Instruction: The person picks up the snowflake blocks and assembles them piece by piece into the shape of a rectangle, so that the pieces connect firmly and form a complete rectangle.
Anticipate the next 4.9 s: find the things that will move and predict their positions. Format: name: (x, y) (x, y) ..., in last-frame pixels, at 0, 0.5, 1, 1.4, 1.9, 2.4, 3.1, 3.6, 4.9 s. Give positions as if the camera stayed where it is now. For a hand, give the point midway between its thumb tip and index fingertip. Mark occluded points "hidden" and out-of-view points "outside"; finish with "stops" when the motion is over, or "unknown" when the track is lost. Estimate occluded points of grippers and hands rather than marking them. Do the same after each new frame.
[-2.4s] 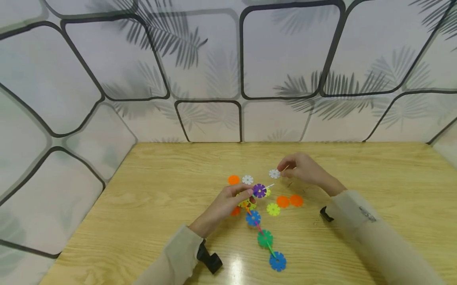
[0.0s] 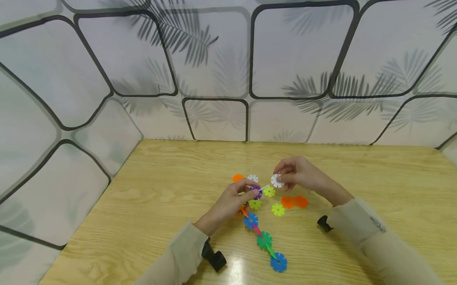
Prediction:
multicolored snowflake block chain: (251, 221) (250, 221) (249, 222) (250, 222) (273, 232) (274, 243) (272, 237) stops
white snowflake block: (265, 188) (264, 188) (263, 189) (261, 187) (266, 193) (268, 209) (261, 204) stops
white snowflake block: (277, 180) (274, 182) (272, 184) (269, 181) (269, 183) (271, 198) (259, 193) stops
orange snowflake block: (301, 202) (301, 202) (301, 202) (301, 202) (301, 202) (301, 202) (302, 200) (302, 193) (271, 189)
left hand: (259, 189) (259, 190) (258, 191) (257, 186) (261, 190) (267, 205) (260, 197) stops
right hand: (275, 178) (273, 179) (271, 182) (268, 179) (268, 178) (278, 184) (301, 201) (298, 191) (275, 191)

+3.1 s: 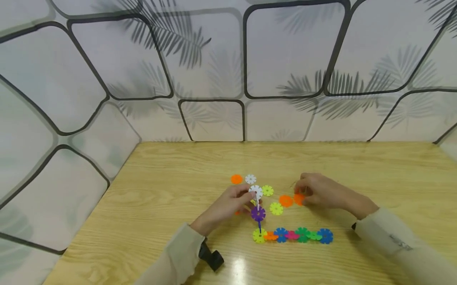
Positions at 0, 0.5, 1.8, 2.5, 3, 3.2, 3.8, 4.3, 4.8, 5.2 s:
orange snowflake block: (299, 199) (298, 192) (267, 189) (265, 193) (266, 195) (264, 196) (263, 192) stops
right hand: (298, 199) (295, 190) (271, 191) (269, 196) (270, 195) (270, 196) (268, 191) (276, 193) (279, 196) (282, 200)

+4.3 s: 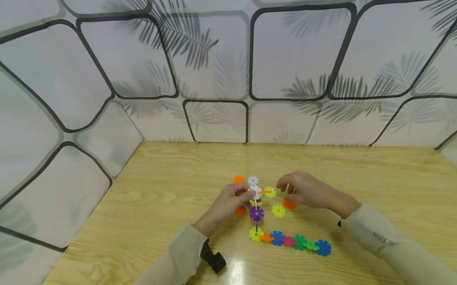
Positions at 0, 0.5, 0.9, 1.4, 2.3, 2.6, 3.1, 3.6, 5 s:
orange snowflake block: (288, 204) (287, 200) (287, 199) (286, 197) (277, 193) (277, 192) (276, 189) (273, 188) (269, 189)
right hand: (279, 194) (282, 198) (285, 201) (283, 196) (275, 191) (275, 190) (275, 187) (274, 185) (271, 187)

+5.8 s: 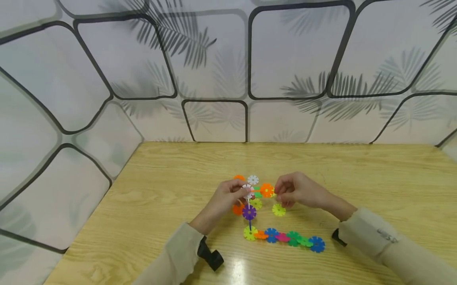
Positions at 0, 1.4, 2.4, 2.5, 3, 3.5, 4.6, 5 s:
multicolored snowflake block chain: (261, 235) (259, 234) (262, 233) (261, 233) (267, 237) (268, 239) (270, 235) (273, 236)
white snowflake block: (248, 203) (248, 202) (250, 200) (251, 200) (255, 204) (256, 205) (258, 200) (262, 202)
white snowflake block: (248, 191) (247, 191) (249, 189) (251, 189) (254, 193) (255, 193) (257, 189) (261, 191)
orange snowflake block: (256, 191) (256, 190) (258, 189) (259, 189) (262, 192) (263, 193) (266, 189) (269, 191)
orange snowflake block: (266, 190) (266, 190) (268, 189) (269, 190) (272, 192) (273, 193) (276, 189) (280, 190)
yellow snowflake block: (278, 210) (279, 210) (285, 193) (285, 194) (287, 193) (285, 191) (286, 188) (290, 189)
left hand: (252, 189) (250, 190) (253, 187) (253, 187) (257, 192) (259, 192) (262, 188) (265, 190)
right hand: (276, 198) (278, 211) (284, 191) (285, 190) (289, 191) stops

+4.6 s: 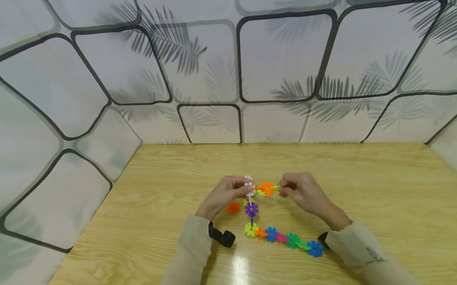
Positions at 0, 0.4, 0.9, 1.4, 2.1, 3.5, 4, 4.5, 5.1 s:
multicolored snowflake block chain: (261, 233) (264, 234) (269, 232) (264, 237) (263, 236) (250, 234) stops
white snowflake block: (251, 199) (254, 201) (257, 201) (251, 206) (250, 205) (235, 203) stops
white snowflake block: (249, 188) (253, 190) (255, 191) (249, 194) (248, 194) (235, 192) stops
orange snowflake block: (258, 188) (261, 190) (264, 190) (258, 194) (257, 194) (243, 192) stops
orange snowflake block: (268, 188) (271, 190) (273, 189) (268, 193) (266, 193) (253, 192) stops
yellow snowflake block: (276, 188) (279, 188) (282, 186) (277, 191) (275, 193) (261, 191) stops
yellow snowflake block: (261, 192) (261, 192) (261, 192) (261, 192) (261, 192) (261, 192) (265, 192) (265, 191) (275, 188)
left hand: (254, 187) (257, 190) (261, 191) (257, 194) (255, 195) (241, 193) stops
right hand: (279, 190) (281, 191) (283, 188) (279, 195) (277, 196) (266, 190) (263, 192) (265, 192) (274, 185)

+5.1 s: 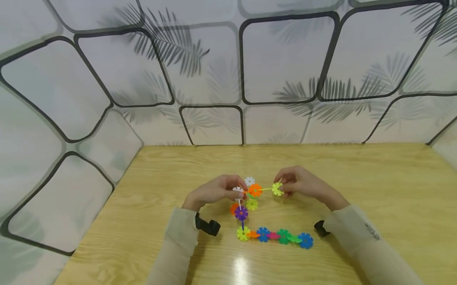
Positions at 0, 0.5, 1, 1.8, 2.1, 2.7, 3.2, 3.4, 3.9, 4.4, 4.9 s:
multicolored snowflake block chain: (253, 234) (252, 233) (252, 232) (249, 229) (252, 232) (254, 236) (249, 239) (246, 239) stops
white snowflake block: (240, 203) (239, 202) (239, 201) hidden hidden hidden (234, 211) (230, 214) stops
white snowflake block: (239, 192) (238, 191) (239, 190) (241, 189) (239, 191) (237, 194) (234, 197) stops
orange snowflake block: (246, 192) (246, 190) (246, 189) (248, 187) (248, 189) (250, 193) (240, 197) (236, 198) stops
orange snowflake block: (256, 191) (255, 189) (256, 189) (258, 186) (258, 188) (260, 192) (250, 195) (246, 196) stops
yellow snowflake block: (266, 189) (266, 188) (266, 188) (267, 186) (267, 188) (268, 190) (259, 194) (255, 195) stops
yellow snowflake block: (278, 189) (278, 187) (277, 188) (276, 187) (276, 189) (277, 190) (268, 193) (264, 193) stops
left hand: (244, 192) (244, 192) (244, 191) (259, 185) (260, 186) (262, 189) (252, 194) (249, 194) stops
right hand: (276, 186) (278, 185) (278, 185) (275, 184) (275, 187) (275, 185) (267, 180) (261, 178) (252, 177) (249, 180) (254, 177)

